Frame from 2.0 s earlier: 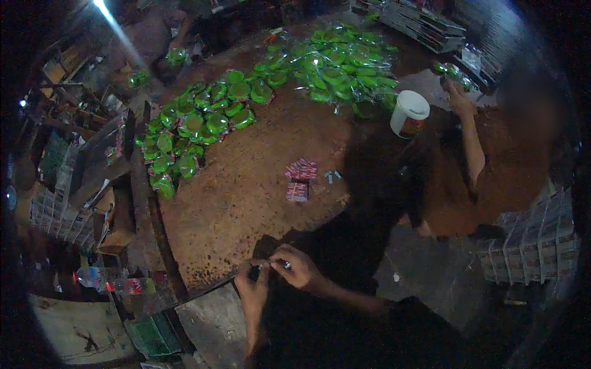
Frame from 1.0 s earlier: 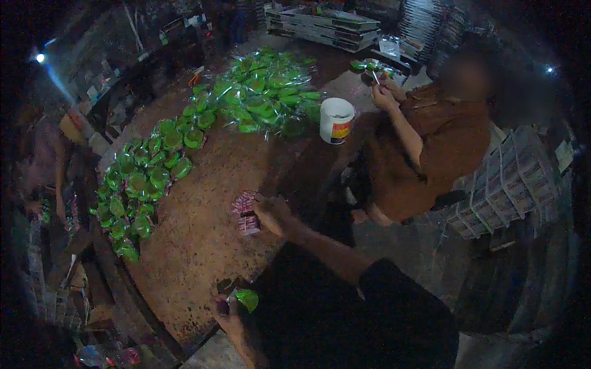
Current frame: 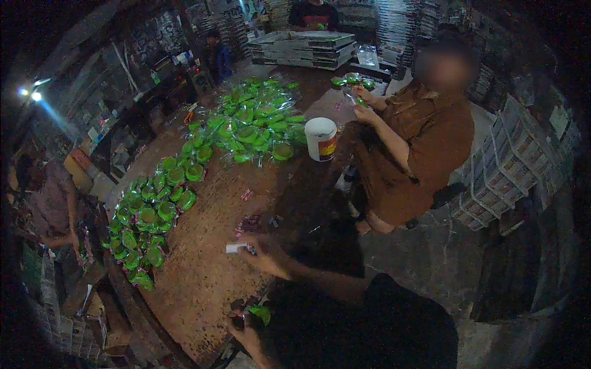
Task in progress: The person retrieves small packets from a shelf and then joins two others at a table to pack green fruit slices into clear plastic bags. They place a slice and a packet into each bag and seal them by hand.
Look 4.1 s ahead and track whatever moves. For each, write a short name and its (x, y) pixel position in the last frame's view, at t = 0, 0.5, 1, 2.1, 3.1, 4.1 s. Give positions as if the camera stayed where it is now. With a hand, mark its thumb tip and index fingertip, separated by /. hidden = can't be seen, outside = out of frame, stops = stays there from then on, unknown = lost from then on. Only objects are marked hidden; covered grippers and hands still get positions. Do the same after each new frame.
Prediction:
green slice in clear plastic bag: (261, 315) (266, 325) (267, 330) (274, 308) (275, 303) (261, 304)
small metal stapler: (250, 250) (259, 301) hidden (270, 293) (271, 281) (283, 274)
small pink and white packet: (235, 248) (243, 304) (245, 322) (273, 294) (285, 276) (258, 290)
left hand: (247, 316)/(237, 312) (251, 322)/(244, 317) (247, 325)/(243, 320) (250, 306)/(249, 303) (262, 299)/(260, 297) (240, 298)/(239, 295)
right hand: (240, 253)/(240, 245) (249, 306)/(248, 300) (250, 318)/(252, 314) (256, 300)/(255, 297) (252, 277)/(251, 275) (275, 244)/(279, 260)

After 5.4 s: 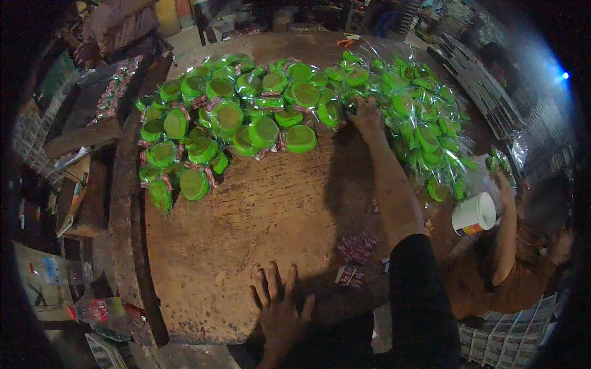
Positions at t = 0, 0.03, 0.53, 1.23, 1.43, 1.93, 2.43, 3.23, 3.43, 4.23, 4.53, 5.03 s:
green slice in clear plastic bag: (352, 100) (351, 100) (372, 156) (316, 359) (290, 355) (302, 359) (302, 343) (295, 336) (305, 335) (294, 326) (296, 331) (299, 329)
small metal stapler: hidden hidden hidden (346, 334) (349, 344) (325, 343) (317, 330) (315, 319) (324, 316) (375, 309) hidden hidden
small pink and white packet: (375, 206) (375, 206) (375, 206) (375, 206) (375, 206) (375, 206) (375, 206) (375, 206) (375, 206) (375, 206) (375, 206) (385, 197)
left hand: (311, 295)/(291, 266) (311, 296)/(292, 268) (308, 290)/(291, 263) (310, 358)/(317, 352) (279, 350)/(295, 348) (291, 347)/(291, 343) (291, 346)/(285, 339) (296, 343)/(292, 338) (303, 345)/(300, 338) (280, 318)/(279, 313) (283, 320)/(284, 317) (288, 320)/(288, 316)
right hand: (348, 113)/(355, 97) (347, 114)/(354, 98) (391, 181)/(401, 166) (325, 332)/(332, 333) (320, 344)/(333, 337) (302, 346)/(304, 341) (293, 333)/(294, 324) (296, 323)/(300, 313) (303, 319)/(307, 310) (367, 305)/(370, 300) (420, 251)/(423, 244) (384, 200)/(380, 190)

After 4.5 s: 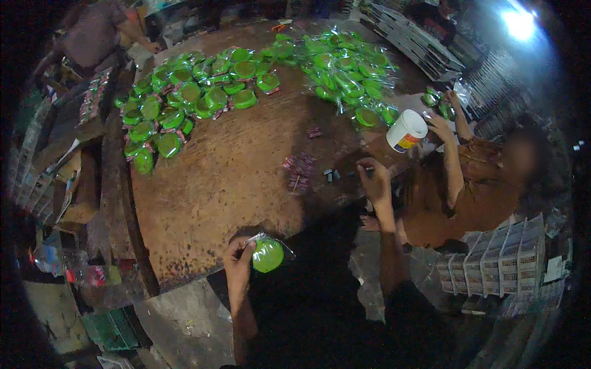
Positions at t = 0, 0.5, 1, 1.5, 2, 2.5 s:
green slice in clear plastic bag: (267, 255) (270, 253) (267, 253) (264, 275) (260, 275) (253, 272)
small metal stapler: hidden hidden hidden (317, 150) (297, 200) (276, 255)
small pink and white packet: (314, 132) (322, 135) (320, 135) (287, 174) stops
small pink and white packet: hidden hidden hidden (304, 134) (248, 256) (242, 254)
left hand: (253, 244)/(253, 242) (258, 245)/(258, 242) (257, 243)/(257, 239) (250, 266)/(247, 262) (245, 258)/(240, 261) (234, 258)/(226, 250)
right hand: (359, 166)/(361, 160) (324, 140)/(318, 132) (325, 133)/(326, 128) (299, 149)/(305, 145) (258, 257)/(258, 251) (258, 260)/(258, 252)

